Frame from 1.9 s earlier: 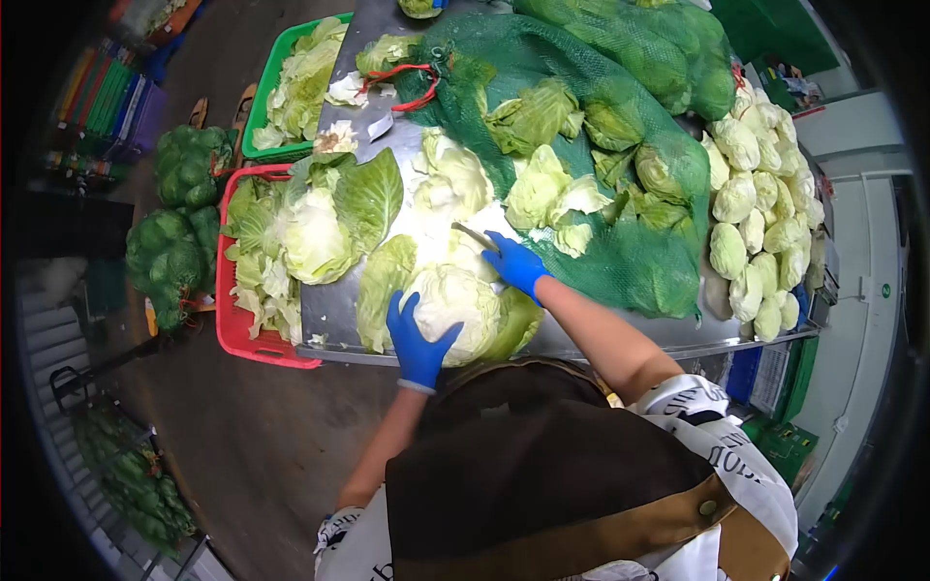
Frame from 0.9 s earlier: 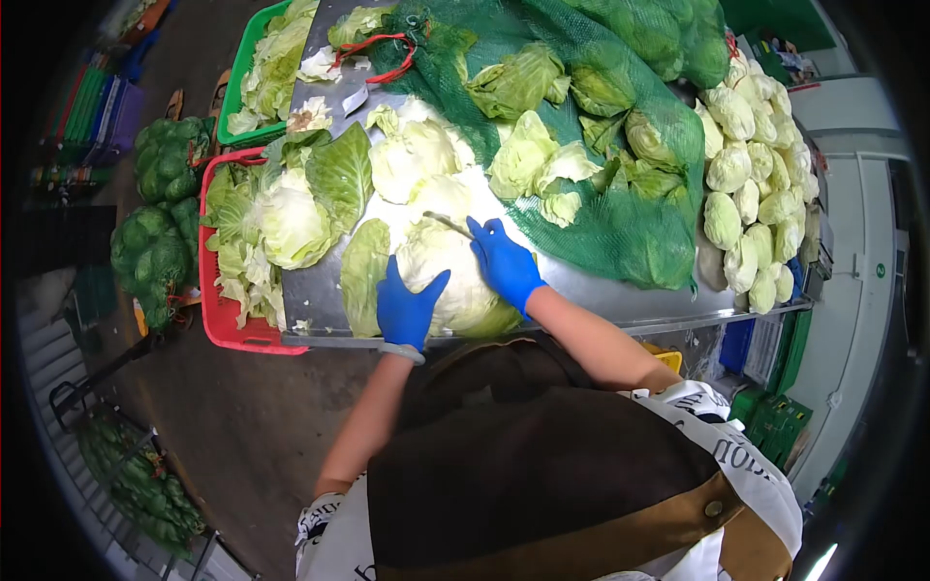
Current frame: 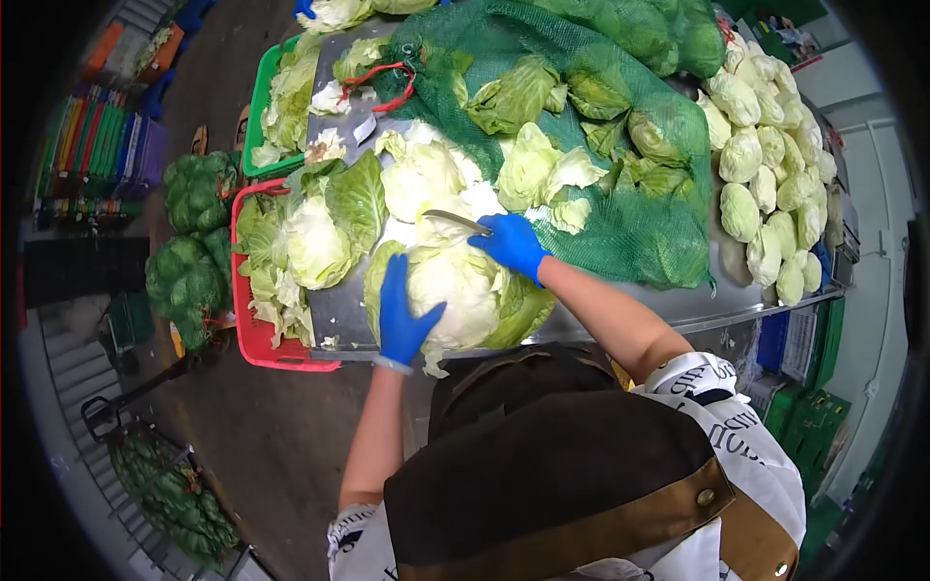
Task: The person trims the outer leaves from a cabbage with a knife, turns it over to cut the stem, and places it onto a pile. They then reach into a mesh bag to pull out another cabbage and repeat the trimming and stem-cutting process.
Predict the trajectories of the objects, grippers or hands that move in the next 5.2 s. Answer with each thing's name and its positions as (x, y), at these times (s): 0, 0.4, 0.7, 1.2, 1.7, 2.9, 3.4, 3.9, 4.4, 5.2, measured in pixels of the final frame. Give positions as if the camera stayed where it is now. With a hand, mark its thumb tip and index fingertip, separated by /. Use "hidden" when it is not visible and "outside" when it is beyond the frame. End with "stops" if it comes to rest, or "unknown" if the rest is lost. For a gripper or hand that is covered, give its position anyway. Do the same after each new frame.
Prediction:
curved knife: (462, 222) (482, 194) (449, 255) (485, 228) (495, 220) hidden (530, 200) (463, 243) (459, 183) (486, 201)
large pale cabbage: (455, 293) (450, 290) (436, 292) (461, 283) (460, 298) (483, 268) (469, 270) (462, 268) (470, 264) (487, 305)
left hand: (441, 304)/(403, 260) (436, 287)/(419, 259) (381, 255)/(370, 250) (438, 285)/(416, 261) (456, 293)/(431, 253) (476, 261)/(438, 285) (455, 272)/(426, 255) (473, 266)/(417, 242) (482, 276)/(416, 249) (496, 332)/(455, 281)
right hand: (470, 241)/(478, 228) (474, 202)/(482, 184) (470, 277)/(467, 259) (498, 250)/(500, 232) (487, 238)/(491, 243) (516, 246)/(512, 227) (535, 223)/(545, 211) (487, 257)/(476, 232) (478, 203)/(477, 185) (488, 248)/(499, 204)

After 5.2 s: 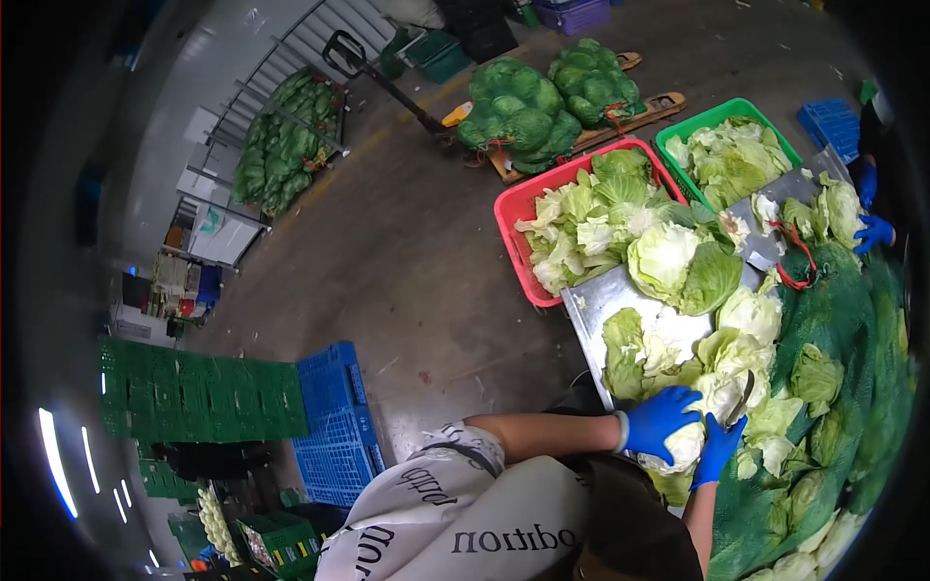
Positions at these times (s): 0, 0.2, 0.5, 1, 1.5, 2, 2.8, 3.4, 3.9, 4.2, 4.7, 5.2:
curved knife: (743, 398) (744, 397) (739, 398) (707, 400) (738, 400) (769, 400) (755, 421) (788, 448) (782, 466) (776, 532) outside outside
large pale cabbage: (673, 439) (674, 448) (665, 422) (672, 401) (671, 401) (683, 367) (726, 374) (680, 379) (689, 396) (712, 453) outside outside
left hand: (667, 461)/(702, 415) (651, 480)/(698, 446) (646, 434)/(683, 391) (674, 392)/(667, 369) (664, 395)/(657, 366) (655, 347)/(676, 334) (697, 351)/(713, 340) (681, 425)/(703, 409) (685, 431)/(714, 429) (713, 470)/(740, 470) outside (753, 579)/(760, 571)
right hand: (709, 417)/(741, 408) (708, 416)/(735, 410) (728, 414)/(748, 402) (698, 427)/(712, 412) (710, 397)/(721, 391) (746, 415)/(764, 406) (728, 432)/(766, 405) (756, 445)/(760, 435) (745, 481)/(769, 460) (753, 528)/(774, 529) outside outside

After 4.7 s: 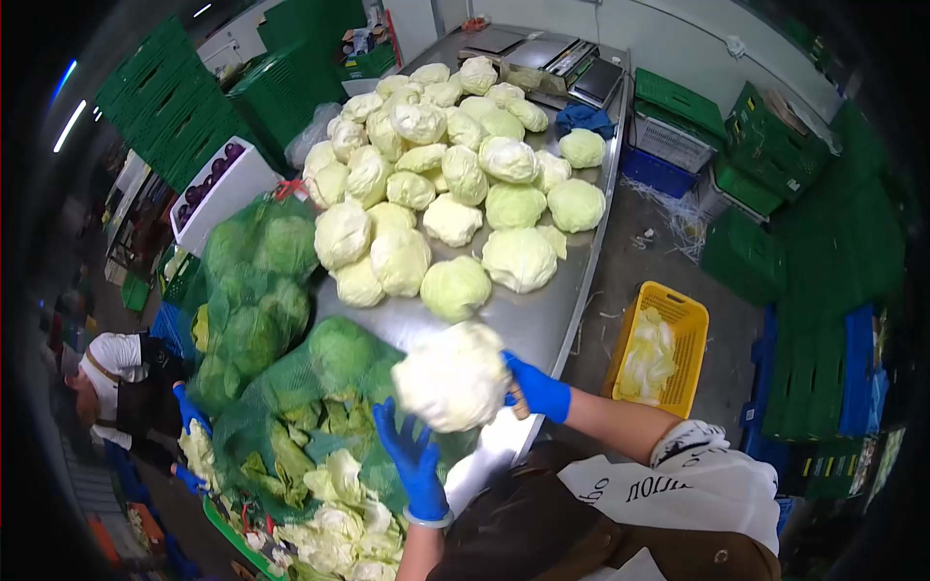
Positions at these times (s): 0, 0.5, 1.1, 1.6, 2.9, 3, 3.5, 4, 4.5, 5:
curved knife: (516, 397) (467, 362) (409, 317) (330, 537) (305, 379) (306, 379) (360, 535) (330, 546) (365, 558) (364, 548)
large pale cabbage: (452, 378) (572, 175) hidden hidden hidden hidden hidden hidden hidden hidden
round green cabbage: hidden hidden hidden hidden (297, 401) (301, 399) (318, 533) (360, 570) stops
heap of loose cabbage leaves: (346, 530) (346, 530) (365, 545) (370, 555) hidden hidden hidden hidden hidden hidden
left hand: (432, 444)/(383, 408) (397, 432)/(392, 417) (440, 525)/(396, 513) (408, 550)/(381, 542) (273, 398)/(273, 395) (275, 386)/(280, 384) (304, 548)/(282, 537) (346, 573)/(333, 569) (370, 576)/(327, 570) (368, 571)/(326, 567)
right hand: (498, 350)/(472, 363) (600, 174)/(583, 171) (383, 317)/(363, 307) (352, 539)/(324, 533) (314, 406)/(321, 399) (316, 408)/(323, 402) (369, 546)/(347, 531) (346, 557)/(341, 542) (396, 568)/(382, 560) (390, 554)/(388, 551)

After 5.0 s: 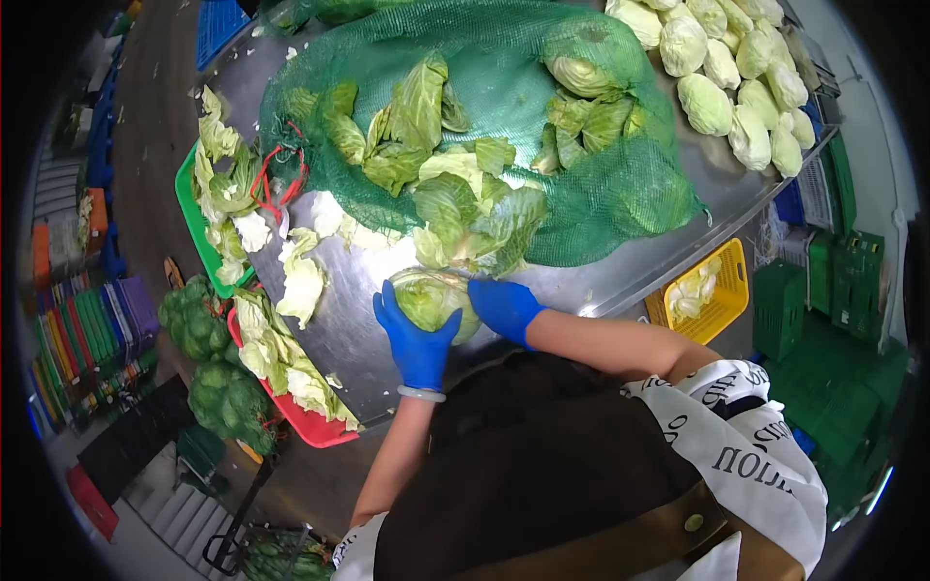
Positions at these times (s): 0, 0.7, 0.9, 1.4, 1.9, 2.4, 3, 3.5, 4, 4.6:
curved knife: (443, 276) (479, 269) (491, 275) (500, 250) (392, 285) (417, 256) (457, 291) (486, 241) (433, 251) (420, 314)
round green cabbage: (434, 305) (455, 293) (469, 313) (399, 314) (425, 322) (433, 344) (469, 343) (466, 324) (462, 361) (436, 344)
left hand: (455, 314)/(386, 285) (471, 287)/(414, 247) (491, 315)/(429, 272) (389, 335)/(373, 319) (406, 331)/(383, 311) (421, 352)/(383, 325) (460, 349)/(435, 320) (457, 336)/(419, 318) (469, 345)/(444, 297) (407, 339)/(405, 325)
right hand: (480, 301)/(478, 294) (508, 297)/(506, 290) (514, 301)/(513, 296) (500, 283)/(504, 280) (417, 288)/(407, 277) (444, 266)/(437, 252) (485, 307)/(482, 291) (498, 267)/(498, 250) (457, 281)/(457, 264) (448, 328)/(437, 309)

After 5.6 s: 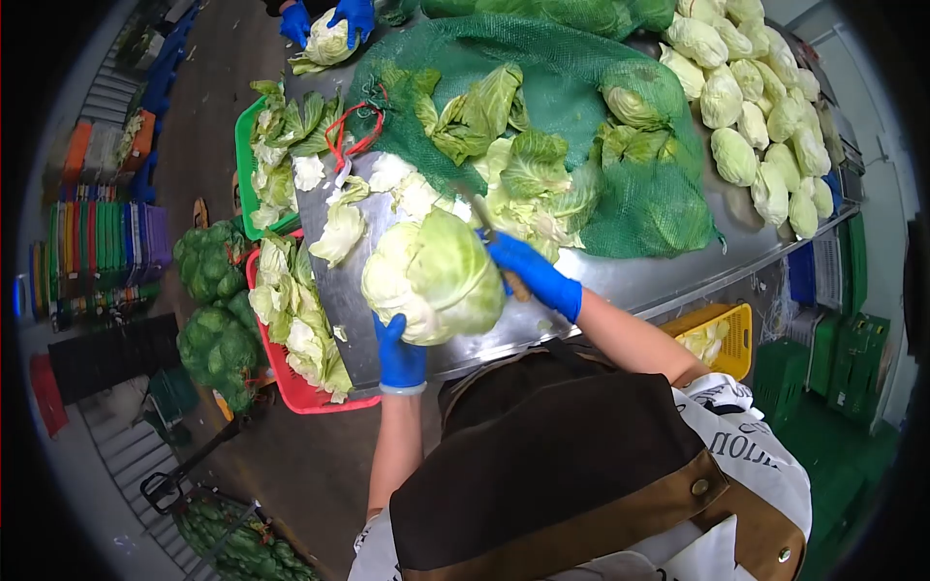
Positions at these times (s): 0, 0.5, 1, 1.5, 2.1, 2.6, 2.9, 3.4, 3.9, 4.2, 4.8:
curved knife: (484, 221) (574, 159) (456, 280) (489, 252) (535, 213) (554, 244) (558, 237) (484, 302) (529, 189) (502, 212) (566, 166)
round green cabbage: (433, 280) (452, 310) (456, 307) (469, 300) (445, 291) (510, 323) (501, 320) (462, 312) (458, 320) (465, 319) (473, 381)
large green cabbage leaf: (455, 264) (529, 210) (553, 211) stops
left hand: (397, 320)/(388, 288) (419, 307)/(426, 292) (422, 296)/(440, 292) (448, 294)/(448, 291) (419, 335)/(400, 292) (449, 316)/(437, 293) (441, 309)/(420, 269) (432, 323)/(423, 291) (461, 357)/(424, 304) (461, 386)/(480, 385) (457, 430)/(468, 421)
right hand: (487, 245)/(477, 235) (545, 197)/(553, 185) (482, 294)/(470, 278) (477, 260)/(474, 250) (507, 258)/(499, 253) (553, 296)/(521, 282) (547, 305)/(520, 272) (507, 302)/(510, 262) (525, 229)/(528, 219) (509, 272)/(478, 262) (557, 205)/(564, 170)

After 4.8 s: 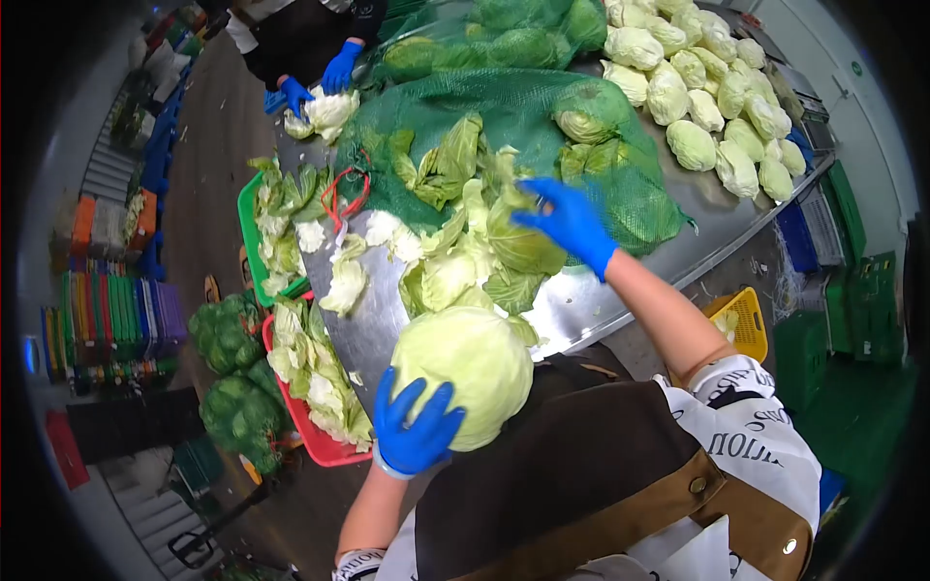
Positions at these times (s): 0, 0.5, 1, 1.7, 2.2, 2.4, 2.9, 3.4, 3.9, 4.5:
curved knife: (516, 186) (520, 246) (534, 253) (551, 283) (527, 295) (521, 295) (538, 296) (531, 278) (512, 257) (539, 188)
round green cabbage: (462, 376) (413, 353) (498, 302) (534, 307) (507, 318) (506, 317) (507, 317) (506, 315) (510, 302) (507, 311)
left hand: (455, 423)/(462, 412) (370, 399)/(368, 351) (484, 324)/(467, 303) (525, 307)/(509, 297) (497, 316)/(480, 314) (495, 315)/(479, 315) (498, 312)/(479, 314) (498, 309)/(481, 315) (505, 317)/(469, 303) (495, 340)/(467, 311)
right hand: (515, 220)/(516, 191) (492, 315)/(472, 276) (559, 286)/(550, 256) (595, 300)/(569, 279) (570, 307)/(541, 291) (564, 306)/(536, 294) (583, 308)/(553, 290) (565, 291)/(547, 275) (546, 283)/(538, 251) (545, 229)/(551, 219)

